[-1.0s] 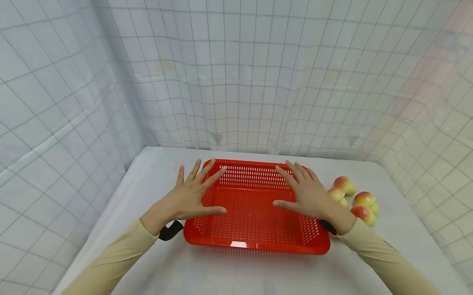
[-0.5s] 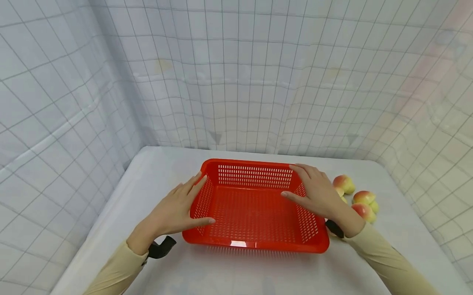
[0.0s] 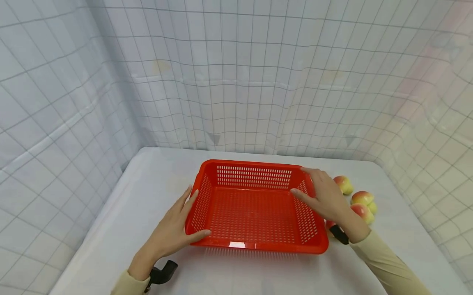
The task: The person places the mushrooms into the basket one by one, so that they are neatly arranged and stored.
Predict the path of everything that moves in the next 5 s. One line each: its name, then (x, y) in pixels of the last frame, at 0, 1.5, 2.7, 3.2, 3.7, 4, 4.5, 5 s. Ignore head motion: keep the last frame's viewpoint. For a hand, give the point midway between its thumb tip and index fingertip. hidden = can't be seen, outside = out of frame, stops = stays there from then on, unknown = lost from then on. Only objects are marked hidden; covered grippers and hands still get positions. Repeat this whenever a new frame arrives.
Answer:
red-capped yellow toy mushroom: hidden (365, 246) (365, 246) (369, 245) (368, 245) (367, 244) (366, 236) (363, 223)
right hand: (290, 181) (349, 215) (361, 237) (359, 242) (359, 244) (359, 242) (359, 236) (355, 223)

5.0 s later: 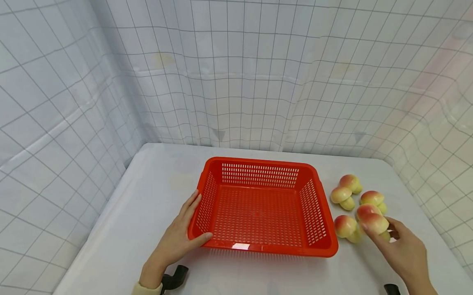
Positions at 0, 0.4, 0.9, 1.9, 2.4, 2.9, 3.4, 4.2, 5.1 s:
red-capped yellow toy mushroom: (375, 225) (361, 211) (346, 195) (300, 174) (279, 169) (258, 171) (244, 180) (233, 189) (228, 189)
right hand: (365, 224) (352, 211) (339, 195) (291, 174) (270, 169) (249, 172) (236, 182) (224, 192) (219, 191)

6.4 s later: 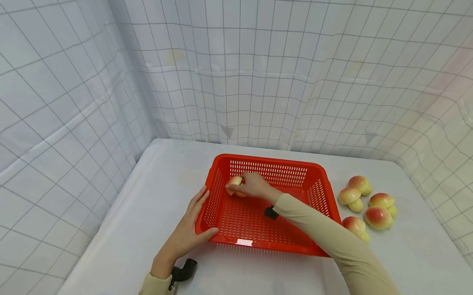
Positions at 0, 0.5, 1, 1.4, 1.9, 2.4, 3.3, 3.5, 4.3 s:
right hand: (227, 186) (241, 181) (259, 180) (285, 181) (328, 193) (349, 217) (354, 235) stops

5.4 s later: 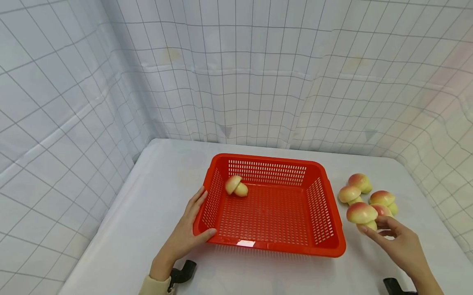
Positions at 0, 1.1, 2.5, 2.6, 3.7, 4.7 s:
red-capped yellow toy mushroom: (363, 216) (352, 198) (290, 168) (286, 167) (265, 174) (260, 184)
right hand: (358, 224) (348, 207) (287, 174) (283, 173) (261, 178) (256, 188)

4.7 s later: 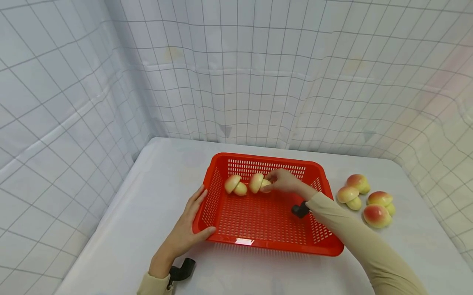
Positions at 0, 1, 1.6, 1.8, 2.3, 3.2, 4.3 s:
right hand: (255, 187) (257, 188) (256, 189) (255, 189) (261, 189) (312, 164) (376, 207)

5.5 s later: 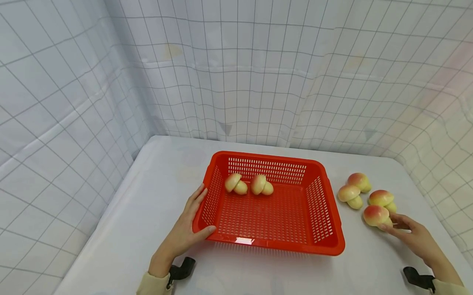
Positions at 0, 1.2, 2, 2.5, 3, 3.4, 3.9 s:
red-capped yellow toy mushroom: (378, 217) (378, 218) (380, 209) (374, 203) (365, 197) (355, 191) (339, 183)
right hand: (378, 221) (374, 224) (376, 218) (371, 212) (362, 206) (351, 199) (334, 192)

